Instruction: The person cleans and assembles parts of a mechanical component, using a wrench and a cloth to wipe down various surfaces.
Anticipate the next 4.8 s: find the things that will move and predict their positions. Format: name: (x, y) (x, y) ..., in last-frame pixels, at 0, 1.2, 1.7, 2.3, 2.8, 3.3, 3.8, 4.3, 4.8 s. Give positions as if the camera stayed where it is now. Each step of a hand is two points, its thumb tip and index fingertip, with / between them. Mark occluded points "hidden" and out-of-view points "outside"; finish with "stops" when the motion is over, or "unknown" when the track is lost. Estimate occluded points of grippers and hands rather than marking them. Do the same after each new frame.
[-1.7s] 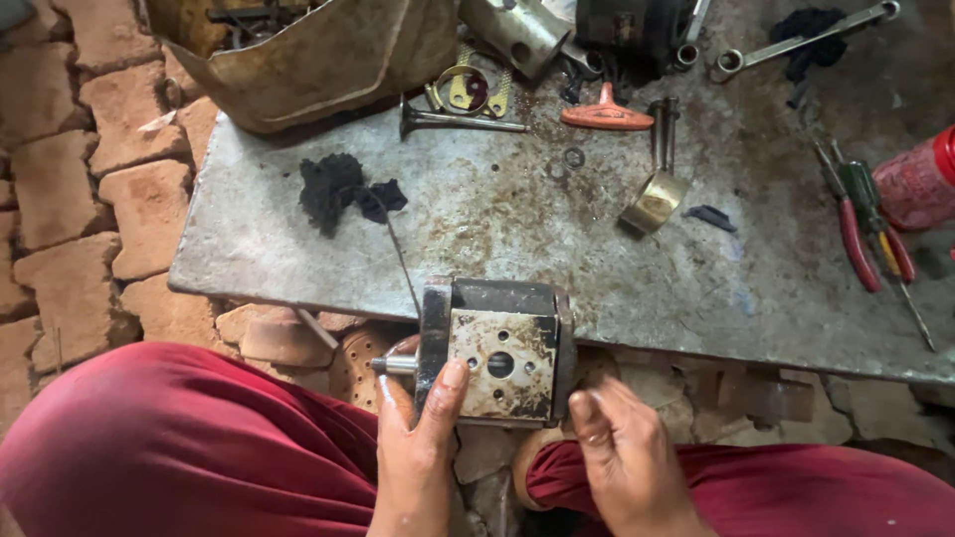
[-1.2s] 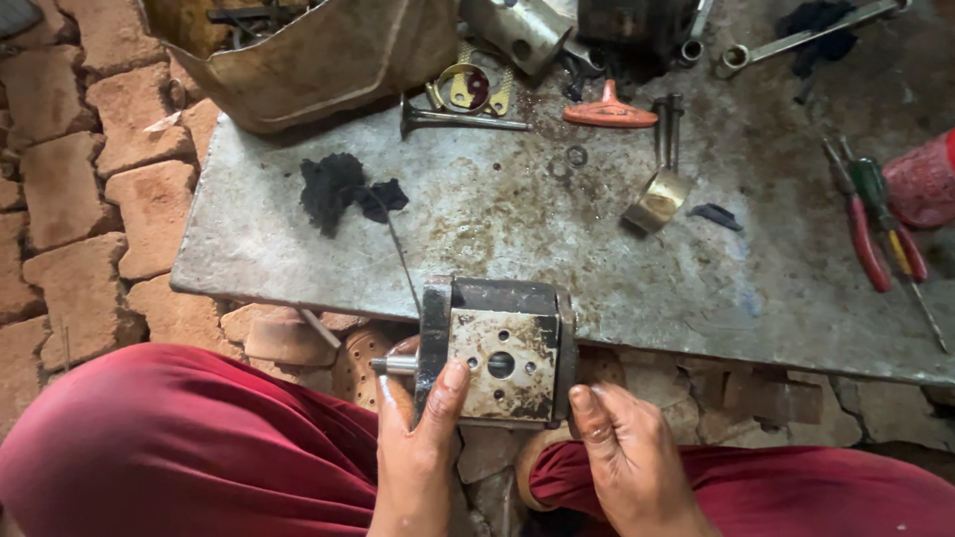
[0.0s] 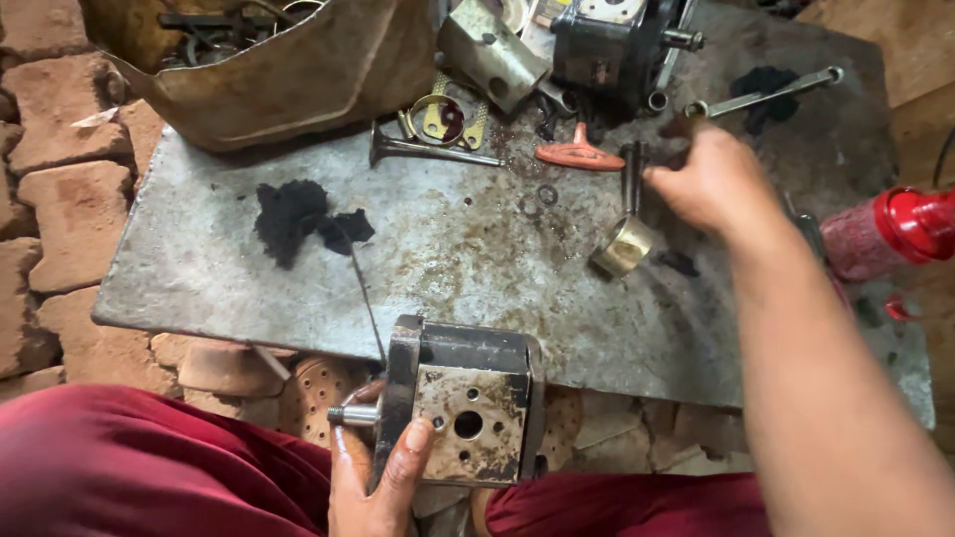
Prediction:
gear pump with silver face: (460, 410) (464, 348) (468, 322) (506, 300) (497, 303) (503, 306) (496, 302) (493, 306) (494, 309)
long dark bolt: (628, 179) (690, 255) (717, 418) (582, 431) (573, 422) (570, 387) (562, 368) stops
left hand: (418, 428)/(388, 383) (434, 315)/(371, 309) (461, 276)/(382, 260) (534, 372)/(472, 197) (504, 400)/(482, 207) (516, 371)/(463, 209) (497, 356)/(466, 204) (496, 359)/(464, 210) (501, 363)/(463, 208)
right hand: (647, 168)/(673, 135) (702, 253)/(710, 215) (688, 414)/(704, 393) (558, 456)/(606, 462) (550, 439)/(586, 423) (545, 403)/(585, 385) (553, 386)/(564, 383) (554, 372)/(569, 366) (552, 379)/(574, 375)

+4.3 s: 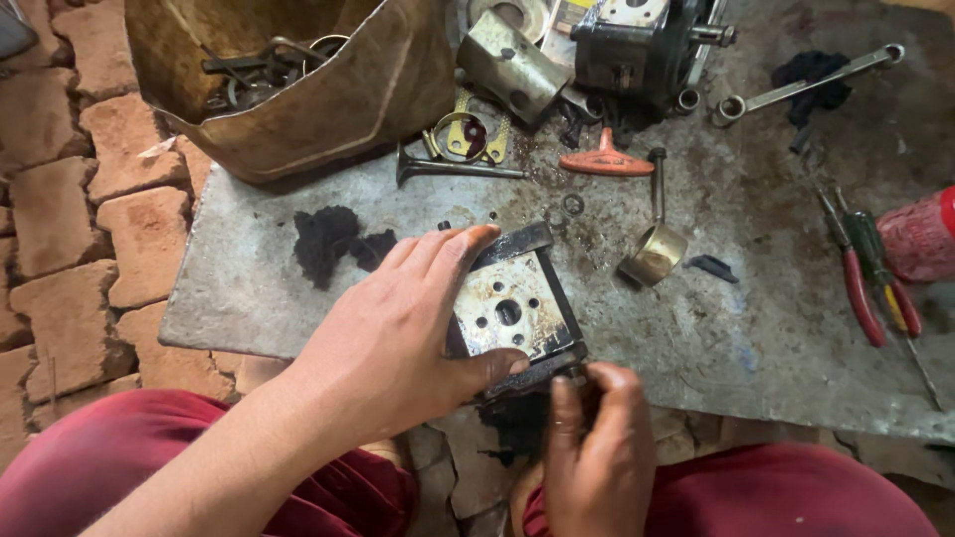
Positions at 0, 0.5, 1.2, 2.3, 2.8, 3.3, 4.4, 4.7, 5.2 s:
gear pump with silver face: (510, 315) (513, 315) (510, 312) (502, 314) (504, 311) (502, 301) (491, 303) (486, 308) (492, 303)
long dark bolt: (658, 185) (658, 185) (658, 185) (658, 185) (624, 305) (592, 419) (537, 414) (505, 421) (498, 402)
left hand: (513, 365)/(483, 223) (518, 368)/(481, 223) (513, 365)/(480, 224) (501, 355)/(470, 206) (414, 308)/(438, 223) (444, 400)/(465, 225) (452, 415)/(436, 246) (449, 415)/(442, 240) (460, 409)/(447, 236)
right hand: (573, 376)/(591, 369) (572, 383)/(597, 378) (582, 368)/(578, 379) (648, 331)/(644, 349) (668, 159)/(706, 139) (621, 421)/(625, 401) (554, 440)/(563, 431) (521, 441)/(529, 442) (500, 432)/(511, 417)

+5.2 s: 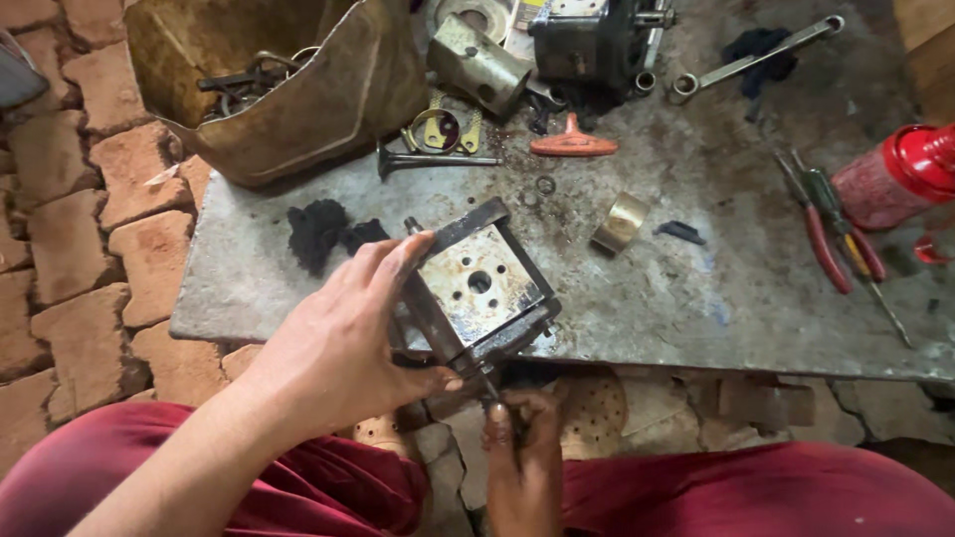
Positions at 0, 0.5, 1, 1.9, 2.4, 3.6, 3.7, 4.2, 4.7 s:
gear pump with silver face: (475, 289) (481, 295) (487, 293) (491, 295) (491, 295) (491, 295) (491, 295) (473, 296) (440, 300)
long dark bolt: (492, 394) (490, 400) (493, 377) (506, 388) (495, 381) (501, 373) (501, 375) (501, 375) hidden
black cleaning rag: (324, 234) (324, 234) (324, 234) (346, 236) (353, 237) (333, 241) (372, 275) (541, 262) (438, 270)
left hand: (446, 384)/(424, 223) (445, 390)/(430, 232) (449, 390)/(426, 233) (342, 271)/(322, 201) (340, 236)/(333, 218) (337, 239)/(304, 223) (366, 277)/(354, 255) (386, 309)/(362, 242) (383, 299)/(366, 268)
right hand: (495, 422)/(505, 407) (500, 417)/(502, 401) (493, 399)/(477, 407) (509, 395)/(491, 398) (508, 390)/(473, 402) (501, 388)/(474, 414) (489, 388)/(473, 409) (533, 281)/(536, 242) (445, 262)/(410, 228)

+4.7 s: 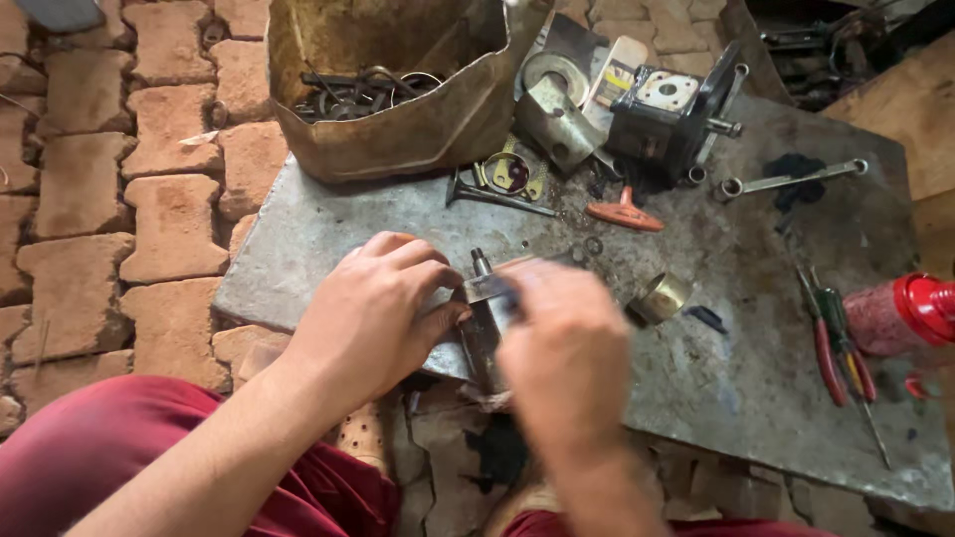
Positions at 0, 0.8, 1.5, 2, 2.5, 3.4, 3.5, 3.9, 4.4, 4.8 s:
gear pump with silver face: (489, 328) (520, 317) (530, 333) (526, 340) (522, 336) (556, 322) stops
black cleaning rag: (507, 303) (487, 362) (613, 404) (592, 349) (584, 322) (595, 428) (536, 364) (592, 493) (555, 445) (530, 399)
left hand: (454, 320)/(443, 289) (450, 325)/(439, 299) (465, 338)/(461, 276) (459, 320)/(458, 283) (457, 319)/(454, 282) (598, 459)/(610, 427) (512, 396)/(552, 378) outside (528, 490)/(562, 474) (515, 433)/(556, 409)
right hand: (526, 299)/(503, 263) (508, 386)/(479, 332) (604, 412)/(642, 394) (595, 361)/(587, 324) (589, 340)/(578, 303) (552, 434)/(558, 390) (520, 452)/(517, 428) (612, 422)/(586, 416) (581, 435)/(591, 445) (543, 442)/(536, 451)

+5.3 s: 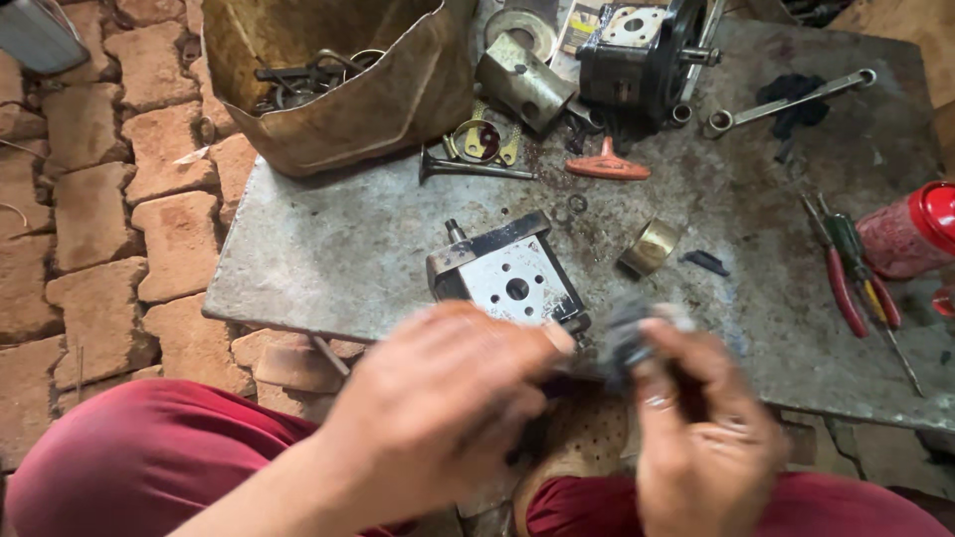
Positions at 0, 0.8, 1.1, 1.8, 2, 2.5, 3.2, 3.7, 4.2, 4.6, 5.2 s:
gear pump with silver face: (507, 283) (507, 283) (507, 283) (546, 263) (541, 274) (532, 281) (494, 290) (476, 305) (476, 303) (478, 295) (508, 277)
black cleaning rag: (634, 351) (495, 337) (388, 276) (375, 206) stops
long offset ring wrench: (701, 52) (701, 52) (701, 52) (704, 56) (701, 61) (719, 66) (732, 387) (650, 439) (665, 414) (676, 395) (668, 296)
double-ended ring wrench: (794, 101) (794, 101) (794, 101) (794, 101) (794, 101) (823, 94) (779, 138) stops
left hand: (527, 409)/(545, 344) (456, 363)/(470, 287) (363, 271)/(373, 234) (489, 367)/(473, 213) (496, 394)/(490, 233) (492, 398)/(483, 242) (507, 432)/(507, 267) (510, 427)/(506, 284) (496, 426)/(502, 293) (497, 410)/(496, 294) (506, 378)/(504, 271)
right hand: (639, 373)/(654, 343) (484, 326)/(499, 298) (654, 211)/(671, 186) (663, 155)/(684, 113) (667, 145)/(686, 129) (734, 134)/(762, 132) (848, 299)/(806, 286) (899, 361)/(851, 329) unknown

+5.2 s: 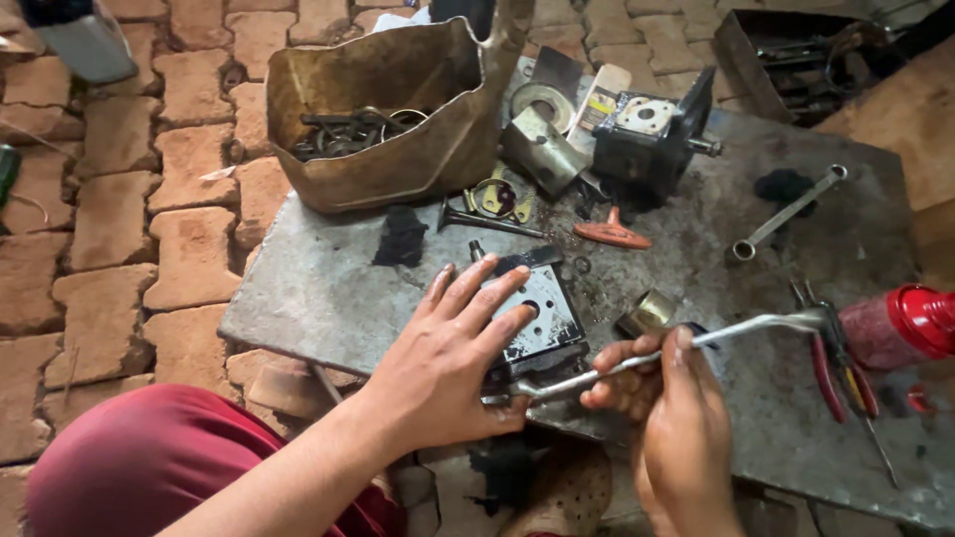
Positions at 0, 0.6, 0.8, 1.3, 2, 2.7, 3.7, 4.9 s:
long offset ring wrench: (679, 348) (617, 487) (709, 417) (641, 473) (683, 450) (672, 366) (648, 441) (695, 404)
right hand: (680, 345)/(640, 357) (583, 457)/(579, 434) (670, 396)/(636, 396) (623, 436)/(609, 413) (636, 422)/(620, 406) (705, 356)/(661, 369) (610, 395)/(597, 391) (635, 385)/(616, 386)

